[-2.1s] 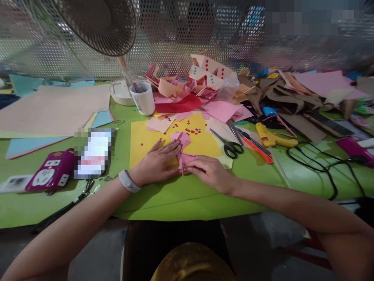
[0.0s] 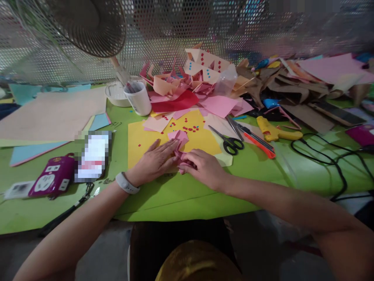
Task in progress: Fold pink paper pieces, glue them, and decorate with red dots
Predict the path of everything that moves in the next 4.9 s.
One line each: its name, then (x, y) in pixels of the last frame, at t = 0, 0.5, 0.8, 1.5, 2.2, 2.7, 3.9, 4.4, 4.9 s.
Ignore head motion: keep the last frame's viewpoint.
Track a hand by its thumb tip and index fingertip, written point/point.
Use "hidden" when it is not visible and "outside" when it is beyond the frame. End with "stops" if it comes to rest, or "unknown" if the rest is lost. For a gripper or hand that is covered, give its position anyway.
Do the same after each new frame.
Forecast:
right hand: (180, 167)/(183, 164) (179, 168)/(182, 164) (180, 170)/(181, 169) (181, 169)/(184, 167) (182, 169)/(184, 167) (182, 169)/(183, 166) (183, 170)/(184, 173) stops

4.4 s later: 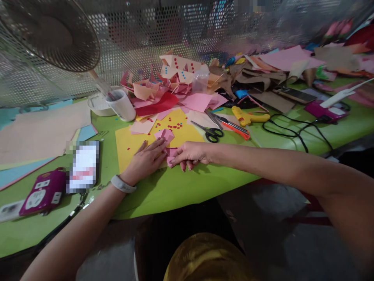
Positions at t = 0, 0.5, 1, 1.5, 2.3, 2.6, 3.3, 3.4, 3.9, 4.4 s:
folded pink paper piece: (168, 148) (168, 148) (168, 148) (169, 148) (166, 141) (161, 126) (153, 118) (149, 120) stops
left hand: (166, 154)/(170, 144) (167, 155)/(169, 144) (166, 155)/(170, 144) (166, 155)/(170, 143) (154, 142)/(154, 148) (162, 128)/(165, 137) (161, 132)/(163, 134) (161, 132)/(162, 137) (160, 132)/(161, 138) (161, 133)/(162, 140)
right hand: (169, 163)/(171, 167) (170, 166)/(173, 168) (176, 194)/(167, 163) (180, 193)/(172, 161) (176, 161)/(171, 156) (177, 145)/(167, 141) (168, 138)/(169, 138) (167, 140)/(168, 138) (168, 141)/(169, 141) (166, 143)/(172, 151)

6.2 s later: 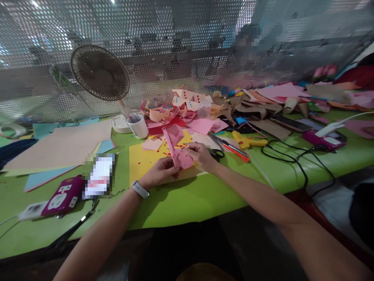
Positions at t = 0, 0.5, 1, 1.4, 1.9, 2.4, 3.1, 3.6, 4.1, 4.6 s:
folded pink paper piece: (176, 148) (184, 150) (182, 150) (174, 145) (170, 140) (175, 140) (172, 144) (155, 165) (154, 157) (171, 143)
left hand: (183, 168)/(179, 169) (176, 156)/(176, 156) (170, 154)/(172, 148) (162, 148)/(161, 139) (157, 148)/(156, 136) (159, 149)/(137, 129) (154, 148)/(149, 132) (149, 144)/(148, 137) (146, 140)/(145, 127) (159, 156)/(157, 153)
right hand: (182, 148)/(190, 155) (195, 134)/(188, 144) (197, 129)/(192, 138) (189, 144)/(184, 139) (191, 145)/(182, 139) (194, 145)/(195, 129) (191, 151)/(193, 125) (193, 133)/(186, 131) (161, 145)/(171, 150) (186, 142)/(188, 146)

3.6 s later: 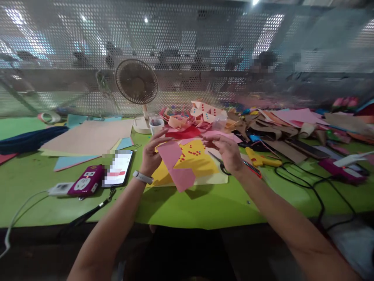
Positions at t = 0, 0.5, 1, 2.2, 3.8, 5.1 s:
folded pink paper piece: (175, 165) (175, 158) (190, 148) (194, 169) (192, 167) (192, 166)
yellow hot glue gun: (259, 159) (259, 159) (259, 159) (255, 158) (198, 171) (197, 176)
left hand: (171, 146)/(172, 139) (171, 141)/(169, 130) (178, 158)/(174, 156) (180, 175)/(179, 169) (176, 174)/(175, 169) (175, 173)/(175, 169)
right hand: (213, 142)/(205, 139) (184, 148)/(191, 154) (204, 149)/(204, 153) (264, 164)/(262, 156) (196, 180)/(195, 176) (198, 182)/(194, 175)

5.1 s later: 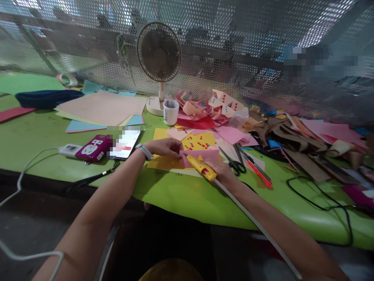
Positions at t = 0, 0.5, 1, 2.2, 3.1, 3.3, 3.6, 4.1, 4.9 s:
yellow hot glue gun: (202, 168) (203, 168) (202, 167) hidden (296, 163) stops
metal tweezers: (238, 153) (238, 153) (238, 153) (238, 153) (238, 153) (238, 153) (238, 153) (239, 145) (228, 140)
right hand: (202, 174)/(199, 166) (203, 174)/(200, 165) (203, 173)/(199, 166) (243, 158)/(245, 152) (273, 170)/(271, 158) (275, 164)/(271, 155) (243, 155)/(242, 156) (241, 153)/(243, 155) (231, 136)/(232, 128)

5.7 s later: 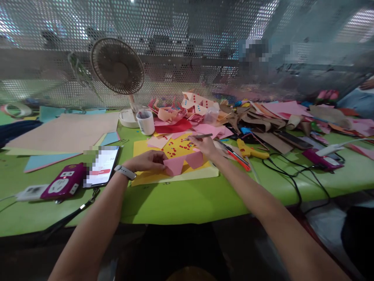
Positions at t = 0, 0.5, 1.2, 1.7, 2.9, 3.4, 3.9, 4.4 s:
right hand: (190, 136)/(190, 136) (191, 139)/(191, 139) (196, 140)/(195, 141) (194, 142)/(194, 142) (193, 142)/(192, 143) (193, 142)/(193, 143) (193, 143)/(192, 144) (196, 140)/(194, 140)

